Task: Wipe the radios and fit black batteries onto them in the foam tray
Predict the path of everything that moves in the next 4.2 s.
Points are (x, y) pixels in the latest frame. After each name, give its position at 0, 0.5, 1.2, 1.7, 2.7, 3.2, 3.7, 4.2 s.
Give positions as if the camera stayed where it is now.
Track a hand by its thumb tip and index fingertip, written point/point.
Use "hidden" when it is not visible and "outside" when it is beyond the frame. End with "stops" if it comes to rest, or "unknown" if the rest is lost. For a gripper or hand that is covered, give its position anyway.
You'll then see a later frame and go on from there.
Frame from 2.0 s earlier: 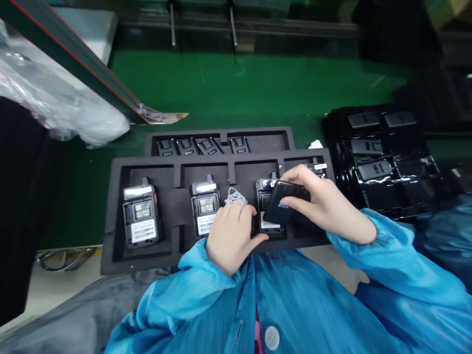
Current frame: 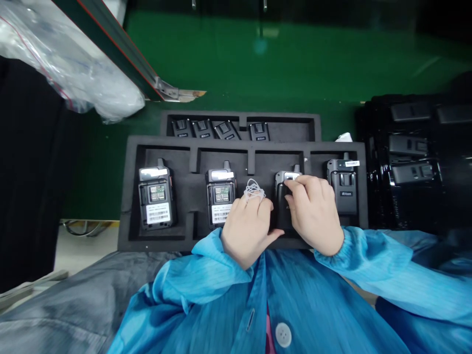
black radio battery: (259, 132) (259, 132) (254, 132) (251, 118) (229, 206) (226, 205) (228, 209) (228, 209)
bunch of white loops: (253, 189) (254, 191) (166, 195) (181, 191) (183, 191) (182, 191) (82, 213) (98, 211)
left hand: (280, 229)/(269, 210) (277, 230)/(269, 213) (210, 231)/(194, 191) (221, 231)/(200, 182) (221, 228)/(202, 183) (221, 229)/(202, 183) (161, 225)/(133, 199) (164, 227)/(137, 200)
right hand: (291, 199)/(284, 182) (291, 197)/(288, 193) (252, 142)/(257, 122) (244, 128)/(255, 66) (218, 203)/(212, 188) (220, 177)/(213, 173) (227, 137)/(215, 118) (231, 136)/(226, 124)

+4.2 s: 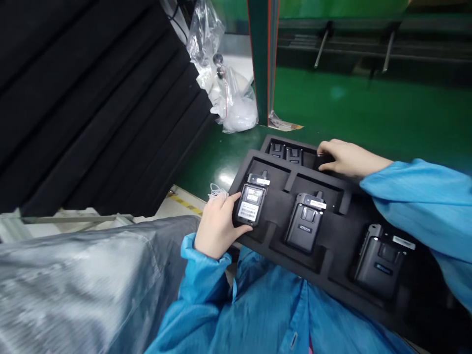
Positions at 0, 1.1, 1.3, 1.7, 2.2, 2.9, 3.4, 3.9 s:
black radio battery: (323, 160) (260, 203) (259, 200) (260, 203) (259, 204) (305, 123) stops
black foam radio tray: (339, 241) (339, 241) (339, 241) (339, 241) (339, 241) (333, 238) (326, 234) (396, 150)
bunch of white loops: (217, 192) (225, 195) (225, 195) (224, 194) (224, 193) (198, 183) (214, 179) hidden
left hand: (247, 223)/(240, 194) (258, 226)/(245, 194) (258, 226)/(245, 194) (257, 224)/(245, 193) (257, 223)/(245, 193) (237, 200)/(224, 184) (236, 196)/(223, 200) (272, 113)/(250, 119)
right hand: (319, 168)/(318, 157) (256, 195)/(258, 186) (256, 193)/(256, 183) (256, 195)/(260, 183) (259, 197)/(257, 187) outside outside unknown

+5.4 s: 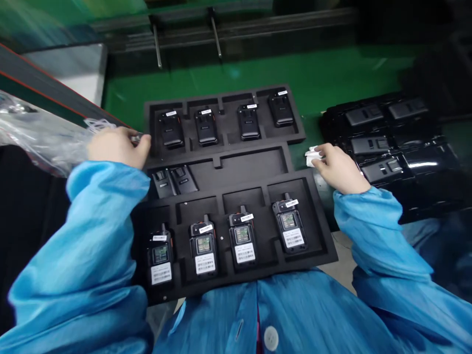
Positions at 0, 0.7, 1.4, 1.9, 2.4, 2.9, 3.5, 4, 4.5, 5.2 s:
white wiping cloth: (313, 155) (324, 166) (327, 208) (320, 232) (325, 226) (279, 220) (261, 221) (263, 220) (268, 222) (283, 223)
bunch of white loops: (99, 126) (250, 246) (274, 188) (269, 199) (278, 244) (291, 246) (299, 245) (299, 244) (299, 242) (289, 236)
left hand: (155, 136)/(137, 138) (272, 261)/(272, 253) (308, 220)/(301, 214) (296, 219)/(298, 226) (302, 270)/(300, 241) (291, 251)/(297, 235) (295, 255)/(297, 247) (295, 253)/(297, 241) (296, 253)/(298, 242) (307, 262)/(300, 240)
right hand: (314, 161)/(315, 150) (322, 174)/(320, 169) (319, 207)/(315, 215) (310, 241)/(303, 232) (322, 232)/(313, 225) (298, 221)/(299, 222) (289, 222)/(288, 223) (294, 223)/(287, 219) (295, 223)/(289, 219) (310, 223)/(305, 221)

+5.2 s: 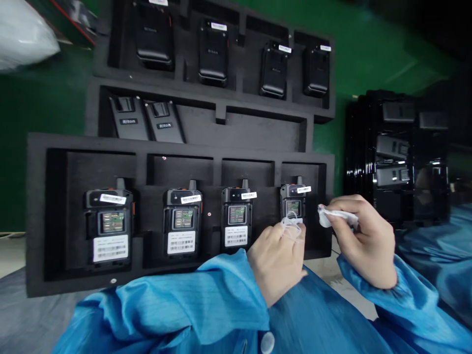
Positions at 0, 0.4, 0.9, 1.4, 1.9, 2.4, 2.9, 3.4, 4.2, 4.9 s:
white wiping cloth: (333, 215) (319, 245) (323, 250) (301, 210) (294, 209) (296, 210) (297, 212) (318, 202) (234, 215) (236, 215)
bunch of white loops: (291, 225) (273, 213) (284, 225) (294, 237) (296, 234) (295, 232) (295, 232) (228, 278) (227, 226) (227, 225)
left hand: (308, 257)/(305, 232) (317, 253)/(306, 241) (301, 244)/(295, 246) (292, 243)/(298, 228) (292, 243)/(296, 229) (294, 242)/(296, 232) (295, 240)/(295, 232) (243, 273)/(252, 263) (232, 252)/(239, 226) (231, 245)/(232, 235)
right hand: (327, 217)/(325, 213) (320, 247)/(313, 245) (317, 253)/(309, 248) (307, 212)/(300, 209) (302, 212)/(294, 206) (302, 213)/(294, 208) (303, 214)/(294, 208) (316, 208)/(315, 200) (240, 217)/(234, 210) (239, 221)/(239, 216)

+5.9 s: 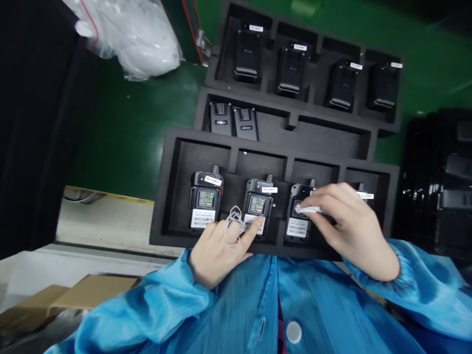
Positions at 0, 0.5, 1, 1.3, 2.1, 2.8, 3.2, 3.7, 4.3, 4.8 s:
white wiping cloth: (308, 208) (253, 207) (257, 205) (254, 205) (256, 206) (299, 199) (283, 207) (205, 202) stops
bunch of white loops: (235, 220) (246, 221) (248, 218) (248, 219) (248, 218) (245, 217) (212, 230) (188, 223) (190, 216) (192, 214)
left hand: (247, 245)/(260, 220) (248, 234)/(261, 218) (250, 233)/(260, 217) (250, 233)/(260, 217) (250, 234)/(260, 218) (246, 233)/(260, 216) (240, 258)/(235, 223) (196, 228)/(209, 213) (195, 228)/(201, 214) (194, 226)/(201, 218)
right hand: (310, 211)/(303, 208) (257, 209)/(256, 207) (259, 209)/(259, 206) (257, 208)/(257, 206) (259, 208)/(258, 206) (296, 204)/(293, 195) (278, 212)/(277, 204) (202, 204)/(206, 201) (205, 204)/(198, 201) (207, 199)/(201, 200)

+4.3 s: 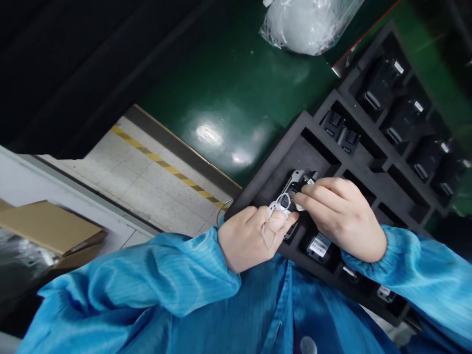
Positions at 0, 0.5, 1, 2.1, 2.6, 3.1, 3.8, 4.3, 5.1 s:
black foam radio tray: (336, 224) (336, 224) (336, 224) (336, 224) (336, 224) (336, 224) (325, 230) (303, 224) (402, 157)
white wiping cloth: (299, 205) (299, 205) (301, 205) (299, 203) (345, 215) outside (426, 278) (426, 278) hidden
bunch of white loops: (279, 209) (280, 208) (281, 207) (277, 208) (272, 207) (244, 188) (229, 161) (225, 158) (299, 77)
left hand: (282, 225)/(298, 214) (285, 222)/(289, 216) (285, 222)/(290, 216) (279, 221)/(297, 212) (275, 221)/(301, 213) (274, 228)/(280, 187) (257, 179)/(233, 177) (252, 183)/(234, 180) (319, 108)/(293, 108)
right hand: (307, 206)/(295, 198) (309, 202)/(299, 199) (307, 202)/(298, 198) (308, 200)/(300, 197) (357, 216)/(344, 211) (462, 278)/(467, 290) (415, 288)/(409, 280) unknown

